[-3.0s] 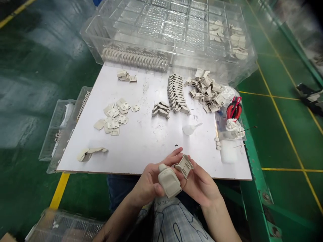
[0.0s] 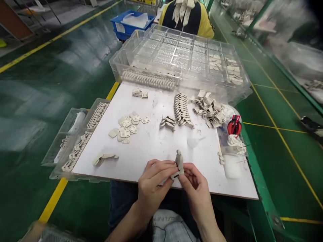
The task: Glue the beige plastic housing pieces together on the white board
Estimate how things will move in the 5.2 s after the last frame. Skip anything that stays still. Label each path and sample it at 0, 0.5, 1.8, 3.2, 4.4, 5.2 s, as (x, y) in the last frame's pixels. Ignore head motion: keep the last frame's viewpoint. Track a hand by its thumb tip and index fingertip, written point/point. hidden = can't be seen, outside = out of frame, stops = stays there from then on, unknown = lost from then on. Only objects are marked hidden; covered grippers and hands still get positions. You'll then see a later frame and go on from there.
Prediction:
beige plastic housing body: (179, 161) (180, 164) (104, 176) (107, 164) (106, 161) (106, 161)
beige slotted plastic bracket: (177, 175) (176, 178) (119, 174) (118, 158) (117, 154) (117, 154)
beige plastic housing body: hidden hidden hidden hidden (167, 179) (170, 167)
translucent white glue bottle: (192, 142) (192, 142) (192, 142) (192, 142) (192, 142) (208, 145)
left hand: (173, 172)/(180, 173) (175, 172)/(179, 175) (104, 175)/(105, 172) (109, 163)/(103, 154) (160, 161)/(174, 170) (166, 157)/(175, 158)
right hand: (178, 175)/(176, 168) (178, 176)/(177, 170) (159, 176)/(157, 164) unknown

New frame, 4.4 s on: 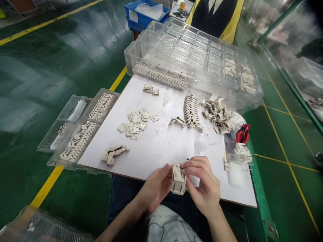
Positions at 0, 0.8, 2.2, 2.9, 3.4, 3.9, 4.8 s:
beige plastic housing body: (178, 180) (181, 168) (184, 167) stops
translucent white glue bottle: (201, 145) (217, 149) (215, 161) (214, 161) (215, 162) (216, 163) (217, 165)
left hand: (173, 162)/(184, 171) (178, 158)/(184, 159) (182, 162)/(185, 159) stops
right hand: (185, 173)/(181, 174) (214, 150)/(213, 149) (217, 149)/(214, 166) (215, 149)/(212, 165) (218, 150)/(214, 167) (217, 151)/(214, 168) (217, 154)/(216, 171)

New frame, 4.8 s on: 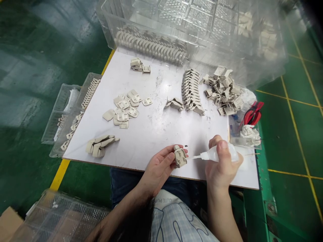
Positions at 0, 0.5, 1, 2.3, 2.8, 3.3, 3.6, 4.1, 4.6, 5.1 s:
beige plastic housing body: (180, 157) (172, 159) (144, 164) (119, 180) (177, 168) (179, 164) stops
translucent white glue bottle: (219, 153) (202, 124) (184, 125) stops
flat beige plastic cover plate: hidden hidden hidden (135, 155) (188, 158) (190, 156) stops
thin metal applicator rod: hidden hidden hidden hidden hidden hidden (208, 151) (204, 155) (249, 155) (291, 156)
left hand: (177, 152)/(181, 148) (167, 149)/(177, 148) (135, 163)/(151, 151) (104, 182)/(132, 167) (168, 162)/(181, 158) (172, 156)/(185, 156) (170, 156)/(184, 156) stops
right hand: (220, 141)/(217, 160) (205, 124)/(198, 129) (179, 130)/(190, 118) (133, 156)/(151, 152) (272, 134)/(274, 137) unknown

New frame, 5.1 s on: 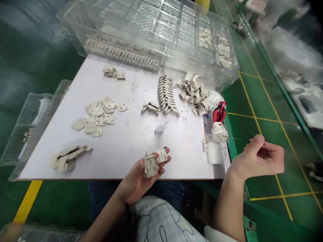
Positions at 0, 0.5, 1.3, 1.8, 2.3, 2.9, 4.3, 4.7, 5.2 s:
beige plastic housing body: (151, 165) (150, 179) (150, 164) (152, 162) (154, 163) (158, 167) stops
flat beige plastic cover plate: (162, 155) (162, 163) (160, 164) (155, 163) (155, 162) (158, 166) stops
left hand: (142, 158)/(157, 156) (140, 179)/(160, 174) (149, 166)/(155, 153) (152, 167)/(153, 154) (151, 162)/(154, 160) (155, 168)/(156, 174) (156, 168)/(156, 170) (155, 169)/(155, 173) (153, 168)/(154, 173)
right hand: (259, 135)/(255, 144) (169, 159)/(165, 164) (158, 172)/(159, 158) (155, 171)/(156, 157) (159, 167)/(156, 158) (160, 169)/(162, 172) (161, 169)/(160, 168) (161, 170)/(163, 172) (160, 169)/(161, 170)

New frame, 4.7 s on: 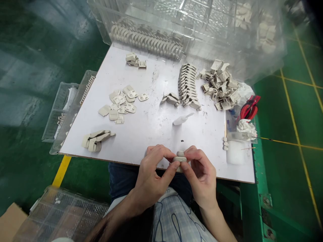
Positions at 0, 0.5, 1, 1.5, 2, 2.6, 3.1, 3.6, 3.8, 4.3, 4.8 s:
beige plastic housing body: (180, 160) (179, 159) (176, 158) (177, 159) (176, 160) (175, 159) (177, 159) (178, 159) (178, 159) (175, 159) (169, 151)
flat beige plastic cover plate: (180, 159) (179, 157) (176, 159) (178, 160) (176, 160) (175, 159) (177, 157) (178, 158) (178, 159) (175, 158) (171, 152)
left hand: (176, 160)/(177, 164) (174, 159)/(175, 163) (171, 157)/(171, 164) (169, 156)/(172, 166) (168, 156)/(172, 165) (168, 155)/(172, 163) (167, 157)/(174, 162) (174, 160)/(176, 166) (174, 161)/(176, 164) (171, 159)/(172, 160) (172, 155)/(175, 149)
right hand: (182, 162)/(184, 164) (180, 161)/(182, 162) (177, 162)/(178, 164) (178, 163)/(179, 165) (178, 163)/(179, 165) (176, 162)/(177, 163) (178, 160)/(180, 162) (181, 161)/(181, 163) (180, 161)/(181, 163) (177, 167)/(175, 158) (186, 151)/(178, 150)

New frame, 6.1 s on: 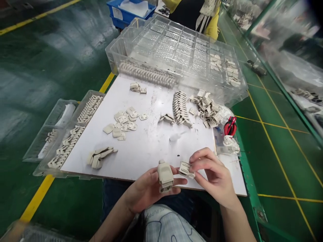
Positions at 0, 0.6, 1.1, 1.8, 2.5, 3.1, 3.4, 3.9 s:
beige plastic housing body: (165, 177) (166, 189) (162, 170) (160, 165) stops
translucent white glue bottle: (175, 137) (175, 137) (203, 139) (205, 150) (196, 154) (196, 154) (196, 154) (201, 155)
flat beige plastic cover plate: (166, 174) (166, 186) (162, 167) (160, 160) stops
beige slotted plastic bracket: (186, 169) (181, 183) (173, 162) (172, 158) stops
left hand: (161, 172)/(177, 173) (159, 186)/(175, 188) (155, 164)/(168, 164) (156, 157)/(168, 158) (154, 156)/(167, 159) stops
right hand: (192, 171)/(190, 174) (188, 147)/(186, 144) (210, 138)/(203, 138) (205, 140)/(205, 157) (195, 144)/(201, 163) (194, 144)/(201, 164) (194, 144)/(201, 164) (199, 144)/(206, 164)

